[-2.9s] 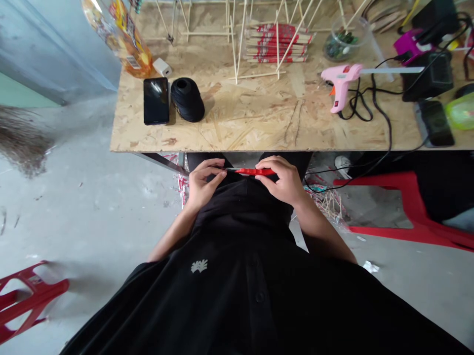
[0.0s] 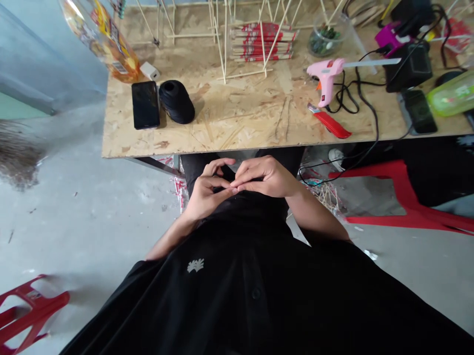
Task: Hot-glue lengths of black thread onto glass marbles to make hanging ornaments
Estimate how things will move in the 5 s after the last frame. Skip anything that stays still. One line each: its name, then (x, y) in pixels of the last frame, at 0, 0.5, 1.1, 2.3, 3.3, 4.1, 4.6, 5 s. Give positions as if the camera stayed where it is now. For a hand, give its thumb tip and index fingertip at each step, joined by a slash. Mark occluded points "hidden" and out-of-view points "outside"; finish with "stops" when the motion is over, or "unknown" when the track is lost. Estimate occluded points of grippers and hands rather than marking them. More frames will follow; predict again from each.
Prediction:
black thread spool: (177, 102) (177, 102) (177, 102) (177, 102) (177, 102) (218, 144) (193, 129) (180, 102)
length of black thread: hidden hidden (296, 60) (270, 117) stops
left hand: (241, 189)/(238, 192) (242, 185)/(242, 186) (250, 193)/(247, 197) (224, 177)/(224, 183) (189, 117)/(164, 74) (219, 163)/(219, 108) (196, 153)/(188, 121) (190, 120)/(171, 100)
right hand: (234, 192)/(230, 189) (255, 141)/(261, 145) (312, 13)/(308, 20) (258, 157)/(258, 161) (187, 112)/(189, 123) (316, 50)/(297, 73) (335, 84)/(324, 95) (364, 116)/(356, 120)

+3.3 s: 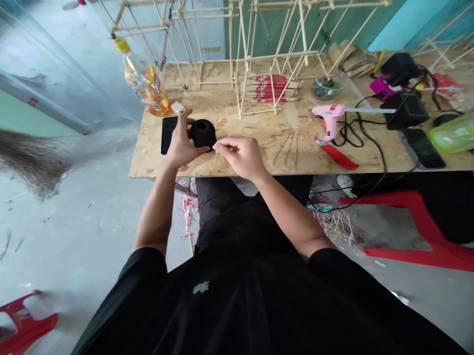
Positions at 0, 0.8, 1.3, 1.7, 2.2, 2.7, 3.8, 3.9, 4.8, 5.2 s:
black thread spool: (202, 134) (238, 174) (218, 160) (207, 137) (216, 140) stops
length of black thread: hidden hidden hidden hidden hidden (311, 144) (287, 133) (289, 134) (282, 139) (280, 137)
left hand: (210, 146)/(194, 112) (235, 188)/(240, 143) (216, 178)/(210, 150) (212, 149)/(197, 132) (214, 151)/(189, 126) (289, 165)/(293, 168) (273, 163)/(276, 155) (277, 165)/(279, 159) (281, 167)/(281, 161) (270, 164)/(276, 157)
right hand: (213, 145)/(213, 153) (327, 113)/(310, 123) (344, 135)/(334, 139) (373, 159)/(366, 160) (374, 162)/(365, 165) (351, 121)/(335, 133) (326, 86)/(307, 106) (322, 89)/(305, 107) (306, 100)/(290, 119) (307, 101)/(291, 120)

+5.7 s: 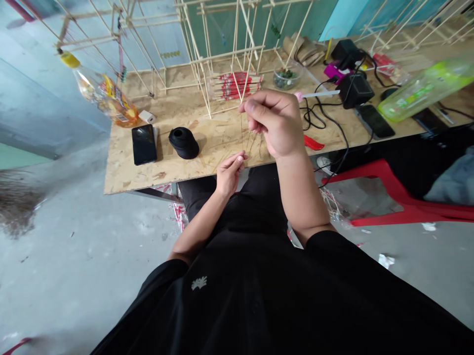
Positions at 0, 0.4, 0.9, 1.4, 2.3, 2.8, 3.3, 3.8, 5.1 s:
length of black thread: (241, 132) (242, 132) (243, 135) (246, 139) (265, 163) (260, 179) hidden hidden hidden
left hand: (244, 156)/(243, 153) (246, 159)/(246, 155) (250, 161)/(249, 159) (245, 161)/(244, 164) (237, 167)/(236, 172) (237, 173)/(238, 177) (234, 183)/(238, 186) (235, 182)/(239, 180) (228, 179)/(226, 181)
right hand: (241, 95)/(239, 112) (241, 95)/(238, 113) (238, 96)/(236, 116) (252, 102)/(249, 118) (291, 154)/(290, 156) (284, 182)/(286, 183) (233, 188)/(234, 189) (235, 187)/(236, 188) (237, 201)/(238, 203)

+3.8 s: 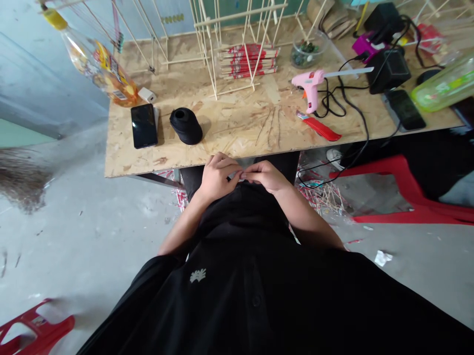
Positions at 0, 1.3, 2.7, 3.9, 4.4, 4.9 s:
red utility knife: (320, 127) (320, 127) (271, 166) (239, 180) stops
left hand: (239, 172)/(243, 170) (232, 168)/(229, 169) (225, 185)/(222, 191) (226, 186)/(222, 189) (223, 185)/(221, 184) (226, 184)/(224, 185)
right hand: (239, 177)/(240, 178) (240, 192)/(241, 193) (279, 171)/(276, 159) (254, 180)/(247, 177) stops

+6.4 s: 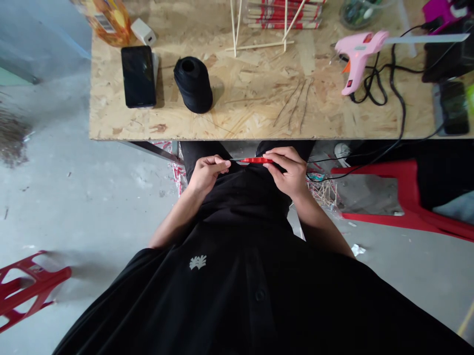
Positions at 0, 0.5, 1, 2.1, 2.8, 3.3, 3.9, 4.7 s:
red utility knife: (255, 160) (263, 155) (341, 110) (348, 110) stops
length of black thread: hidden hidden hidden hidden hidden (318, 36) (296, 66) (272, 99)
left hand: (233, 164)/(223, 170) (233, 163)/(223, 169) (221, 164)/(216, 166) (219, 172)/(222, 173) (237, 171)/(239, 172) (246, 178)/(245, 181) (248, 181)/(247, 186) (242, 190)/(242, 191)
right hand: (265, 163)/(261, 158) (269, 161)/(268, 153) (342, 126)/(351, 112) (226, 176)/(223, 176) (271, 125)/(272, 134) outside/(339, 0) (269, 105)/(265, 114) (257, 138)/(263, 137)

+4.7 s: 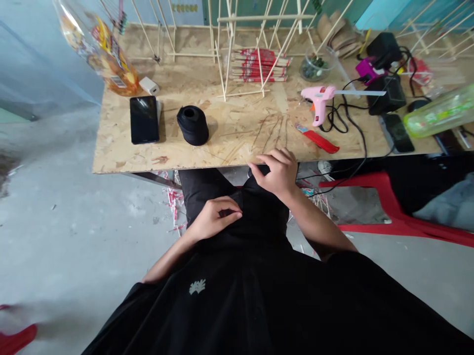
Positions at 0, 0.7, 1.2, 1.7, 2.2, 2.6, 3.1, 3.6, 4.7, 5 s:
black thread spool: (193, 125) (195, 123) (191, 137) (186, 128) (185, 129) (196, 142) (193, 143) (189, 132) (184, 125) (184, 125)
left hand: (241, 212)/(241, 214) (203, 135)/(173, 91) (181, 152)/(182, 108) (193, 141)/(181, 110) (194, 139)/(179, 111) (195, 159)/(192, 114) (189, 164)/(190, 114) (188, 149)/(179, 100) (259, 148)/(266, 126) (256, 151)/(257, 153)
right hand: (250, 165)/(255, 163) (204, 156)/(206, 154) (230, 140)/(227, 145) (279, 147)/(278, 153) (309, 166)/(309, 171) (404, 137)/(380, 148) outside/(471, 129) outside (361, 63)/(330, 80) (308, 77)/(285, 86)

